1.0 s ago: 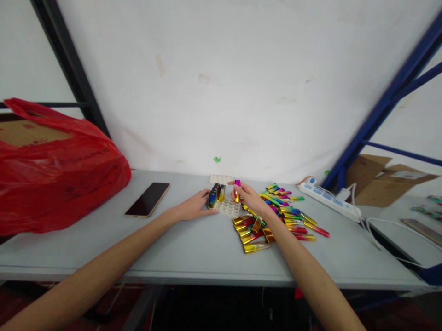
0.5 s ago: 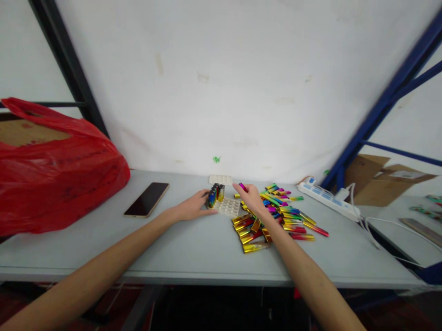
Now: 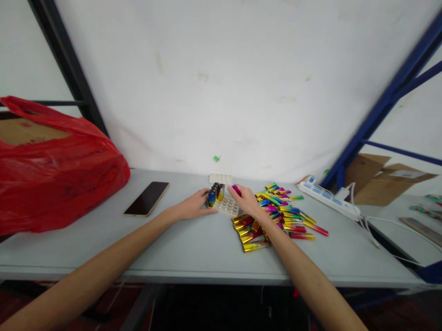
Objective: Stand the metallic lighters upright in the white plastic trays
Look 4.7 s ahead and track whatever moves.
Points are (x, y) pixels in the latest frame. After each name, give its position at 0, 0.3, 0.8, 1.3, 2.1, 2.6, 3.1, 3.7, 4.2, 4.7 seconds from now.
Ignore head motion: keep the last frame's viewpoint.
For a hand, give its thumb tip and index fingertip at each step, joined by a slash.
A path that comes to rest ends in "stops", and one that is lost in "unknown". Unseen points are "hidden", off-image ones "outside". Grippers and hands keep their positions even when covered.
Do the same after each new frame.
magenta and gold lighter: (237, 191) (240, 191) (231, 194) (224, 196) (220, 194) stops
blue and gold lighter: hidden hidden hidden hidden hidden (270, 187) (269, 182) (248, 179) (243, 190) (236, 188)
right hand: (227, 188)/(237, 197) (233, 190)/(240, 198) (224, 191)/(229, 199) (218, 196)/(223, 200) (262, 181)/(263, 177) (264, 188)/(269, 185) (264, 187)/(265, 174) (243, 177)/(244, 178) (232, 185)/(241, 195) (228, 186)/(233, 195)

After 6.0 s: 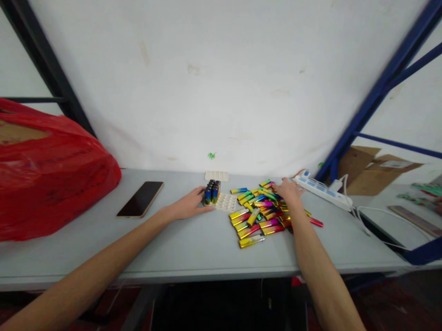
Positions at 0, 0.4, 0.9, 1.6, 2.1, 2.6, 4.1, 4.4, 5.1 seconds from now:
magenta and gold lighter: hidden (276, 182) (247, 182) (239, 186) (234, 186) (222, 193) (214, 197) stops
green and gold lighter: (293, 192) (293, 192) (293, 192) (293, 192) (293, 192) (293, 192) (291, 191) (292, 184) (262, 174)
right hand: (274, 184)/(282, 182) (271, 183)/(278, 176) (245, 175)/(247, 174) (229, 182)/(238, 193) (225, 183)/(229, 192) (214, 194)/(223, 202) (288, 189)/(293, 189) (290, 187)/(295, 179) (254, 168)/(257, 181)

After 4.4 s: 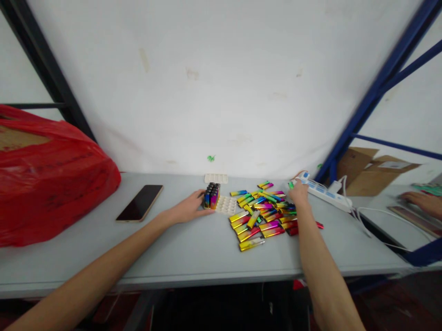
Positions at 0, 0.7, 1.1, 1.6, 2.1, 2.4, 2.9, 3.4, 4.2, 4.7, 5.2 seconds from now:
green and gold lighter: (291, 186) (261, 176) (240, 188) (232, 188) (225, 191) stops
magenta and gold lighter: (266, 185) (266, 185) (266, 185) (266, 185) (266, 185) (266, 185) (265, 186) (271, 181) (241, 179) (242, 186) (232, 193)
right hand: (289, 189)/(294, 180) (253, 170)/(256, 183) (231, 186)/(239, 195) (225, 186)/(229, 194) (220, 193)/(223, 195) (223, 190)/(227, 193) (259, 186)/(266, 184) (269, 183)/(268, 176) (237, 175)/(237, 181) (234, 182)/(242, 192) (224, 191)/(235, 198)

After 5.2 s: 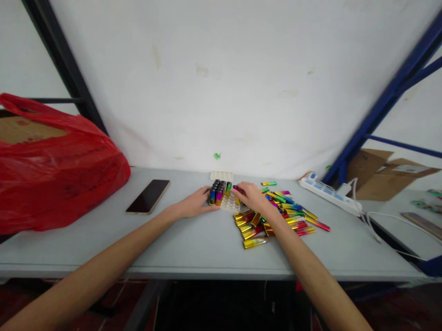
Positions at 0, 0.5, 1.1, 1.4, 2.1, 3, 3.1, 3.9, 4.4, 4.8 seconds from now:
magenta and gold lighter: (238, 190) (231, 192) (228, 191) (228, 191) (228, 191) (228, 191) (228, 191) hidden hidden hidden
green and gold lighter: (269, 184) (269, 184) (269, 184) (269, 184) (261, 179) (247, 184) (246, 183) (231, 193) (228, 193) (227, 194)
right hand: (229, 189)/(240, 196) (224, 193)/(229, 195) (268, 180)/(261, 175) (271, 187)/(270, 182) (257, 169)/(260, 175) (237, 179)/(245, 190) (235, 178)/(240, 189) (225, 194)/(231, 198) (224, 197)/(231, 201) (270, 184)/(269, 181)

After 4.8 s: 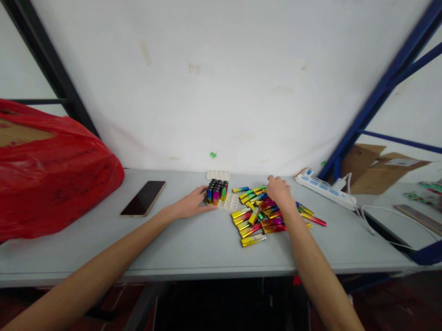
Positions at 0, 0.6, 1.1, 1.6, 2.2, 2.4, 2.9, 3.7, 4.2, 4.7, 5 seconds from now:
blue and gold lighter: hidden (269, 174) (243, 182) (241, 184) (238, 183) (244, 182) (244, 181) (227, 193) (223, 194) stops
right hand: (267, 181)/(266, 179) (267, 177)/(266, 173) (238, 180)/(245, 182) (235, 176)/(235, 187) (233, 178)/(233, 188) (234, 177)/(243, 189) (234, 177)/(242, 189) (220, 196)/(229, 199) (220, 196)/(228, 200) (266, 176)/(266, 178) (265, 186)/(268, 186)

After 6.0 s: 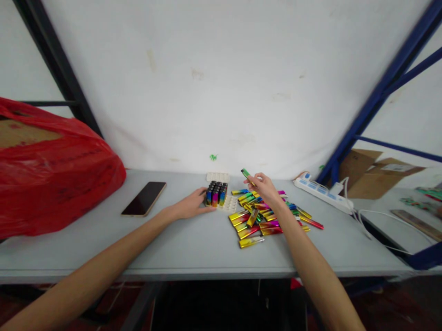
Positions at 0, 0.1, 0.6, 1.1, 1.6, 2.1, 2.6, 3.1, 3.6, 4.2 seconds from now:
green and gold lighter: (247, 177) (245, 177) (243, 182) (244, 185) (231, 192) (222, 197) stops
green and gold lighter: hidden hidden hidden hidden hidden hidden hidden (259, 185) (246, 181) (246, 183)
right hand: (246, 175)/(254, 178) (240, 178)/(246, 175) (234, 178)/(240, 188) (235, 181)/(241, 191) (222, 194)/(229, 199) (218, 202)/(225, 202) (250, 184)/(253, 185) (253, 188)/(257, 180) (239, 181)/(243, 179) (238, 181)/(245, 191)

